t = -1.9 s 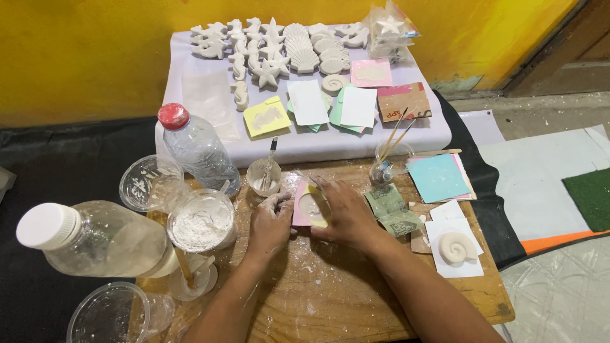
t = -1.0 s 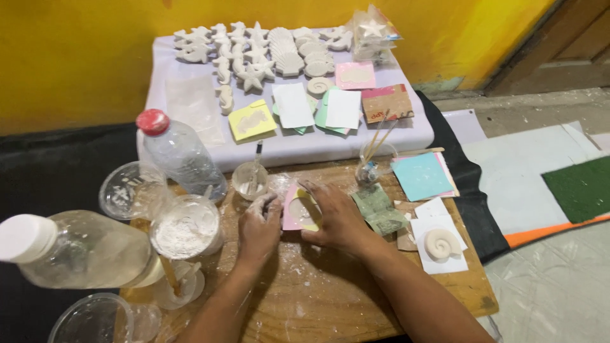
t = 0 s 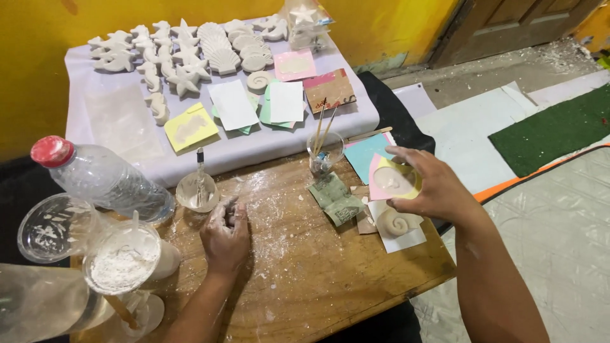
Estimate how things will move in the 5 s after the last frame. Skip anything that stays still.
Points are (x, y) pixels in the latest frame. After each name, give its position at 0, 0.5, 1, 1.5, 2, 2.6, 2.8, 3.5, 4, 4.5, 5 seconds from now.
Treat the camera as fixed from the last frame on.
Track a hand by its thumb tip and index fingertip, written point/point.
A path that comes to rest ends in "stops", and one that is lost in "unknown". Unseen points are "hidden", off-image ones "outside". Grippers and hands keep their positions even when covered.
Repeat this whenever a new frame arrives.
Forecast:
pink and yellow card mold with plaster: (393, 179) (381, 195) (381, 197) stops
small plastic mixing cup: (197, 192) (197, 192) (197, 192) (197, 192) (197, 192) (196, 194) (198, 196) (218, 213) (222, 213) (229, 209) (232, 204)
small stirring tool with black tip: (201, 173) (201, 173) (201, 173) (201, 173) (201, 173) (201, 173) (204, 178) (220, 197) (231, 211) (235, 201) (240, 190)
clear water bottle with red cap: (110, 184) (110, 184) (110, 184) (110, 184) (110, 184) (110, 184) (110, 184) (110, 184) (113, 173) (219, 120) (290, 255)
red bottle cap: (51, 151) (51, 151) (51, 151) (51, 151) (51, 151) (51, 151) (51, 151) (51, 151) (68, 137) (188, 46) (235, 224)
left hand: (242, 215)/(242, 210) (243, 216)/(242, 210) (246, 216)/(242, 209) (242, 216)/(244, 211) (240, 216)/(249, 226) (232, 230)/(198, 213) (226, 230)/(182, 215) (241, 219)/(186, 202) (246, 228)/(212, 206) (241, 222)/(201, 195) (217, 249)/(231, 213)
right hand: (391, 206)/(389, 149) (392, 216)/(376, 170) (392, 222)/(375, 175) (350, 192)/(347, 174) (229, 230)/(224, 214) (225, 207)/(214, 178) (219, 205)/(205, 175) (168, 197)/(140, 142) (118, 206)/(104, 160) (180, 151)/(194, 79) (282, 277)/(260, 232)

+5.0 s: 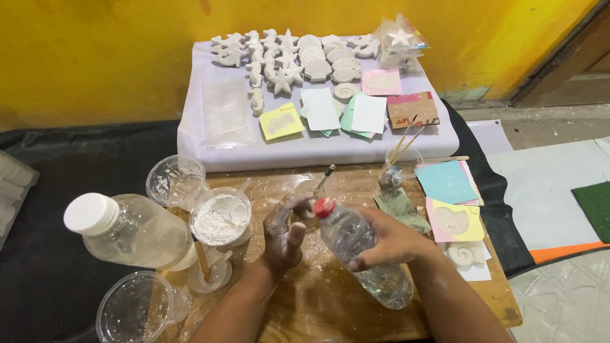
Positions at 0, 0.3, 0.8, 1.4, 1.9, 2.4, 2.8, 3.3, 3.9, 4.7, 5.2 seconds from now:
clear water bottle with red cap: (360, 250) (357, 260) (357, 260) (361, 253) (354, 246) (353, 245) (359, 243) (362, 234) (366, 220) (365, 215) (366, 215)
red bottle cap: (324, 208) (311, 224) (311, 225) (315, 216) (313, 211) (314, 210) (319, 206) (323, 217) (327, 229) stops
left hand: (301, 227)/(313, 199) (301, 231)/(311, 213) (306, 233)/(315, 215) (313, 225)/(320, 211) (314, 217)/(317, 214) (319, 213)/(318, 207) (314, 212)/(327, 195) (302, 193)/(311, 207) (282, 188)/(289, 193) (293, 202)/(294, 202) (333, 253)/(312, 229)
right hand: (353, 267)/(334, 223) (350, 278)/(326, 223) (351, 277)/(325, 227) (353, 274)/(339, 217) (340, 271)/(345, 220) (342, 271)/(350, 215) (339, 267)/(352, 213) (339, 262)/(353, 215) (346, 239)/(359, 198) (348, 232)/(360, 197) (350, 233)/(360, 194)

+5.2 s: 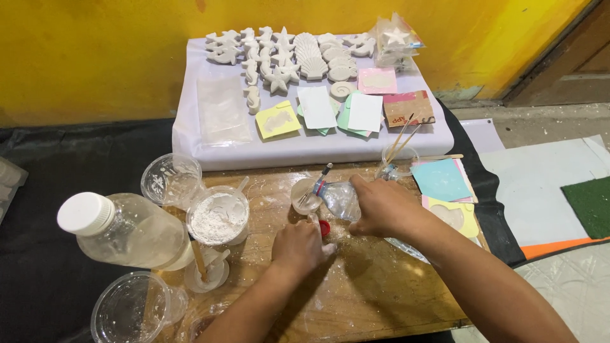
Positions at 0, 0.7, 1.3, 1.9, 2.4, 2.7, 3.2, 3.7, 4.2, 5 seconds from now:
clear water bottle with red cap: (362, 213) (362, 213) (362, 213) (355, 228) (349, 235) (348, 235) (351, 263) (331, 245) (339, 246) (364, 234)
red bottle cap: (324, 228) (326, 234) (327, 233) (296, 194) (311, 201) (311, 201) (315, 219) (289, 208) (296, 215) (345, 182)
left hand: (329, 252)/(308, 229) (335, 245)/(319, 229) (334, 242)/(330, 226) (293, 203)/(292, 186) (311, 213)/(309, 195) (310, 212)/(307, 202) (308, 228)/(314, 213) (294, 206)/(305, 199) (301, 216)/(318, 207) (283, 226)/(298, 189)
right hand: (347, 232)/(356, 193) (347, 230)/(355, 188) (346, 229)/(354, 188) (343, 248)/(346, 200) (335, 252)/(355, 200) (337, 237)/(351, 202) (346, 280)/(320, 232) (307, 264)/(331, 213) (330, 270)/(318, 219) (376, 248)/(330, 194)

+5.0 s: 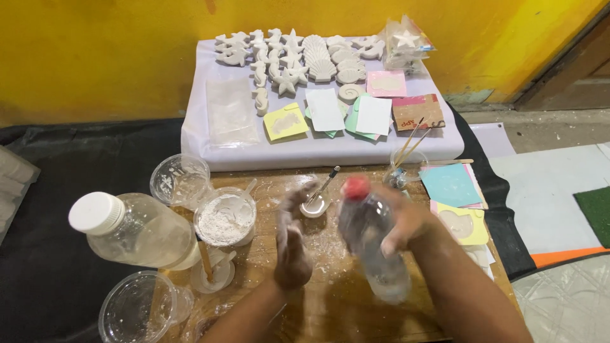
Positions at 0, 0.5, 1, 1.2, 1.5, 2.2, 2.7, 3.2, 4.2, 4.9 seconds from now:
small plastic mixing cup: (314, 201) (312, 200) (308, 206) (306, 207) (307, 204) (320, 210) (320, 212) (321, 214) (312, 191) (317, 173)
small stirring tool with black tip: (324, 186) (321, 189) (328, 184) (330, 182) (335, 176) (330, 202) (333, 203) (336, 206) (334, 183) (336, 176)
clear water bottle with red cap: (374, 240) (294, 123) (245, 151) (237, 153) (232, 157) stops
red bottle cap: (356, 188) (304, 64) (240, 108) (229, 115) (215, 121) stops
left hand: (292, 230)/(308, 193) (334, 226)/(293, 195) (326, 225)/(297, 198) (325, 225)/(297, 200) (325, 224)/(297, 200) (331, 230)/(311, 195) (334, 231)/(315, 200) (335, 232)/(316, 200) (325, 219)/(287, 190) (303, 206)/(301, 190)
right hand: (387, 255)/(341, 199) (266, 131)/(286, 85) (228, 164)/(236, 116) (223, 169)/(226, 115) (230, 150)/(226, 110) (330, 197)/(336, 203) (321, 205)/(332, 210) (322, 208)/(335, 215) (335, 193)/(346, 181) (343, 191)/(351, 176)

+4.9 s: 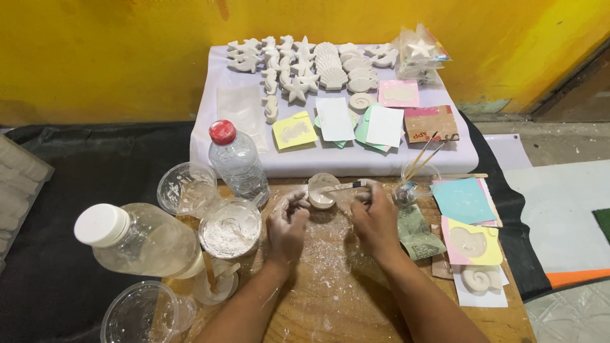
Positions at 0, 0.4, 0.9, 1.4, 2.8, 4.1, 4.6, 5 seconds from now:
left hand: (308, 218)/(307, 201) (263, 213)/(322, 193) (309, 238)/(330, 218) (310, 219)/(310, 183) (269, 230)/(322, 200) (294, 232)/(337, 202) (345, 250)/(349, 254) (354, 238)/(339, 260)
right hand: (350, 203)/(359, 188) (313, 237)/(322, 211) (334, 219)/(331, 171) (327, 261)/(318, 191) (341, 211)/(342, 231) (314, 273)/(291, 249) (351, 201)/(345, 190) (341, 176)/(339, 170)

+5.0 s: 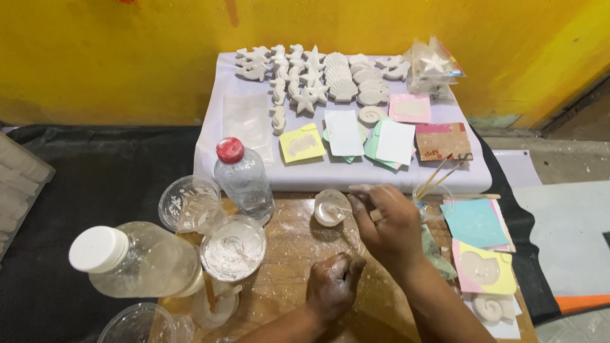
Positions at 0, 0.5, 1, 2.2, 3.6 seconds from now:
left hand: (364, 264)/(347, 286) (359, 260)/(356, 284) (368, 251)/(363, 255) (364, 252)/(357, 259) (360, 253)/(357, 258)
right hand: (353, 200)/(351, 193) (330, 104)/(333, 104) (303, 74)/(303, 72) (299, 62)/(292, 54) (302, 89)/(315, 80)

